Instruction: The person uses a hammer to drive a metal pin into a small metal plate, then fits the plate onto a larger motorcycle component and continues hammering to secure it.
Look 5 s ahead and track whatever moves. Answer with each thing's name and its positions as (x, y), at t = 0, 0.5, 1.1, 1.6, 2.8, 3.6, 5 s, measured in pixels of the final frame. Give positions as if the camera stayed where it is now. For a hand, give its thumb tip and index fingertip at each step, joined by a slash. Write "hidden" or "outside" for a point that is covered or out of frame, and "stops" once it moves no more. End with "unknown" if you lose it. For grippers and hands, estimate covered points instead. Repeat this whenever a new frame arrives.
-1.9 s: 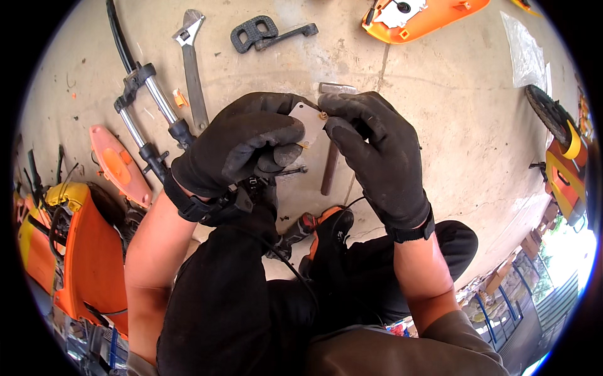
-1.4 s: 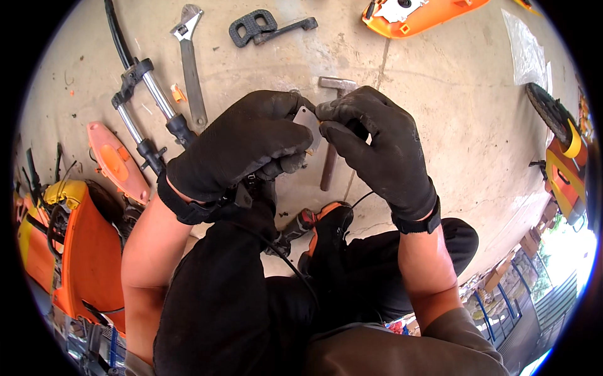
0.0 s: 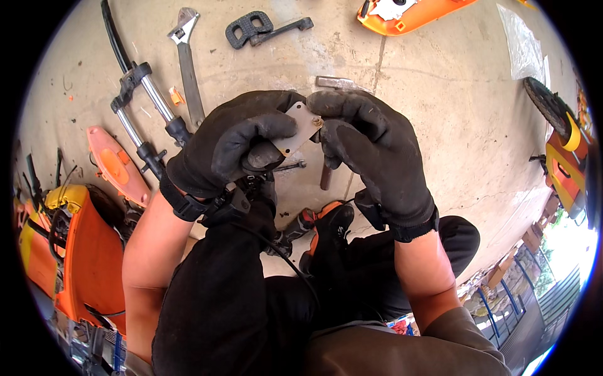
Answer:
small grey metal plate: (300, 127) (312, 122) (322, 118) (324, 114) (313, 111) (292, 101) (282, 97)
hammer with brown handle: (327, 171) (327, 171) (327, 171) (327, 171) (327, 171) (327, 171) (336, 121)
left hand: (282, 148)/(288, 123) (307, 126)/(314, 126) (297, 131)/(318, 109) (303, 128)/(314, 103) (304, 129)/(308, 100) (292, 119)/(288, 91) (284, 87)/(280, 91)
right hand: (332, 129)/(316, 105) (338, 132)/(326, 108) (344, 125)/(333, 106) (344, 121)/(323, 125) (325, 126)/(331, 114) (303, 117)/(303, 115) (319, 160)/(328, 153)

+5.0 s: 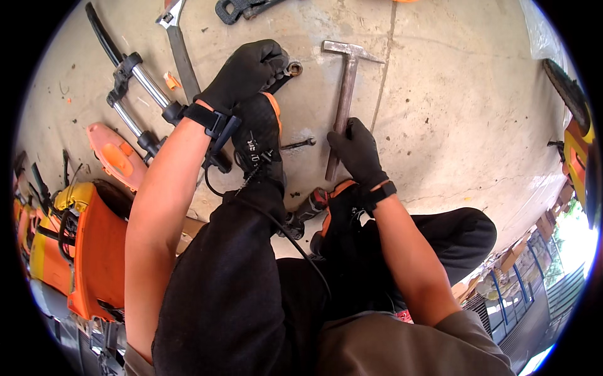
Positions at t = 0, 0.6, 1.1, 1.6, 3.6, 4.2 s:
small grey metal plate: (284, 70) (291, 69) hidden hidden (294, 65) (303, 72)
hammer with brown handle: (346, 94) (324, 103) (323, 104) (331, 98) (329, 99) (336, 95)
left hand: (285, 60)/(281, 65) (287, 62)/(284, 63) (288, 64)/(287, 65) (287, 55)/(283, 52) (289, 78)/(292, 57) (297, 82)/(292, 56)
right hand: (330, 136)/(339, 128) (334, 149)/(339, 154) (341, 147)/(341, 155) (345, 145)/(342, 153) (339, 144)/(339, 151) (348, 142)/(350, 151)

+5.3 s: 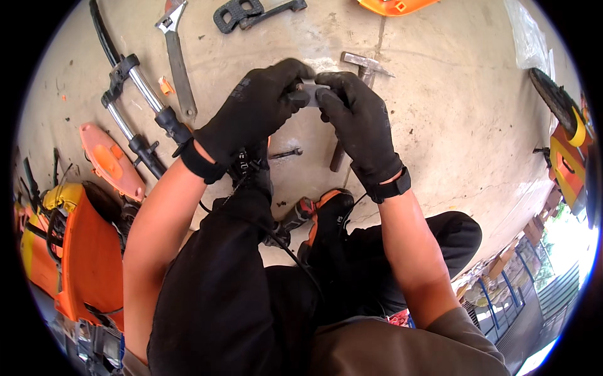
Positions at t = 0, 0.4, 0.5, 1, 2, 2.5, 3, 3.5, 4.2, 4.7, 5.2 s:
small grey metal plate: (313, 94) (296, 81) (289, 83) (271, 70) (280, 71) (285, 73) stops
hammer with brown handle: (365, 80) (365, 80) (365, 80) (357, 98) (352, 95) (315, 107) (333, 102) (315, 110) (319, 106) (337, 107) (316, 113)
left hand: (303, 93)/(309, 75) (292, 99)/(295, 91) (290, 95)/(293, 88) (272, 75)/(270, 67) (275, 79)/(275, 78) stops
right hand: (324, 95)/(326, 83) (293, 113)/(294, 97) (284, 117)/(285, 99) (336, 118)/(355, 113) (329, 144)/(331, 151) (319, 153)/(324, 160) (328, 150)/(329, 160) (319, 154)/(322, 162) (322, 154)/(329, 161) (332, 158)/(334, 166) (321, 158)/(324, 163)

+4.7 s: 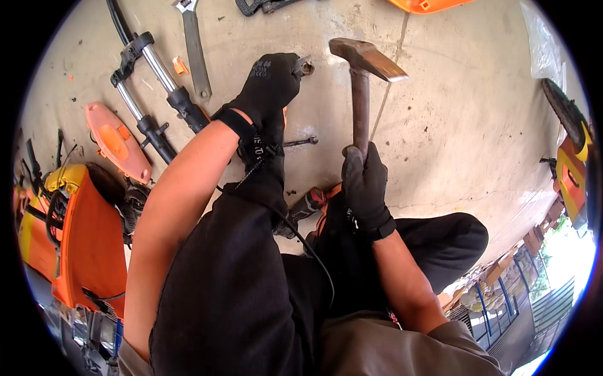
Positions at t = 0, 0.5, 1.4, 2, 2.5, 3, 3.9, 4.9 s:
hammer with brown handle: (361, 98) (340, 101) (350, 95) (348, 98) (334, 103) (340, 98) (336, 104) (339, 99)
left hand: (296, 68)/(293, 71) (298, 67)/(295, 68) (294, 68)/(292, 70) (299, 68)/(295, 70) (302, 68)/(296, 66) (299, 67)/(297, 64) (299, 71)/(296, 70) (311, 65)/(316, 51)
right hand: (349, 150)/(350, 157) (337, 148)/(339, 154) (343, 146)/(346, 153) (348, 147)/(350, 156) (338, 144)/(341, 153) (344, 144)/(350, 153) (347, 145)/(353, 152) (345, 139)/(347, 154)

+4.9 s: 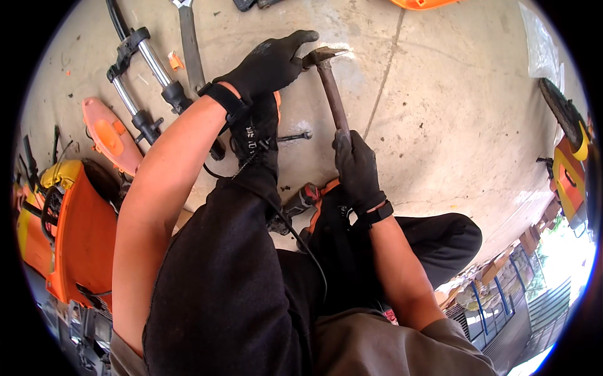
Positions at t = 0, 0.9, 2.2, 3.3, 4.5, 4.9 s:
hammer with brown handle: (333, 94) (339, 91) (330, 97) (326, 105) (361, 98) (359, 104)
left hand: (305, 60)/(310, 46) (286, 48)/(291, 56) (285, 51)/(287, 47) (290, 54)/(294, 53) (291, 49)/(291, 57) (293, 49)/(291, 58)
right hand: (339, 134)/(341, 149) (345, 135)/(341, 150) (329, 139)/(340, 149) (324, 145)/(333, 156) (339, 140)/(346, 150) (336, 142)/(344, 153)

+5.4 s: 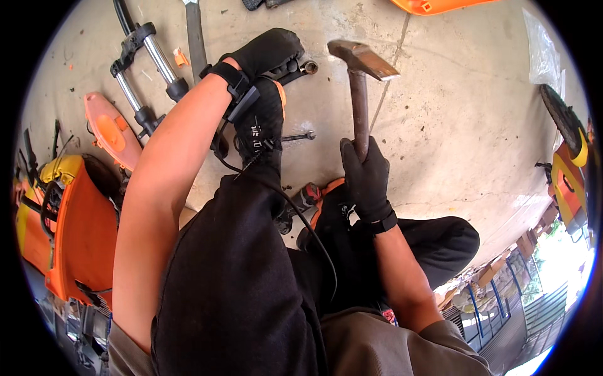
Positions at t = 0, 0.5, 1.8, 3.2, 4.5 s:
hammer with brown handle: (359, 100) (343, 102) (370, 97) (347, 100) (336, 104)
left hand: (295, 53)/(294, 54) (295, 51)/(296, 48) (308, 41)/(303, 42) (294, 63)/(297, 57) (296, 66)/(299, 62)
right hand: (345, 143)/(353, 155) (335, 144)/(341, 156) (343, 137)/(348, 148) (337, 145)/(343, 157) (331, 143)/(337, 152)

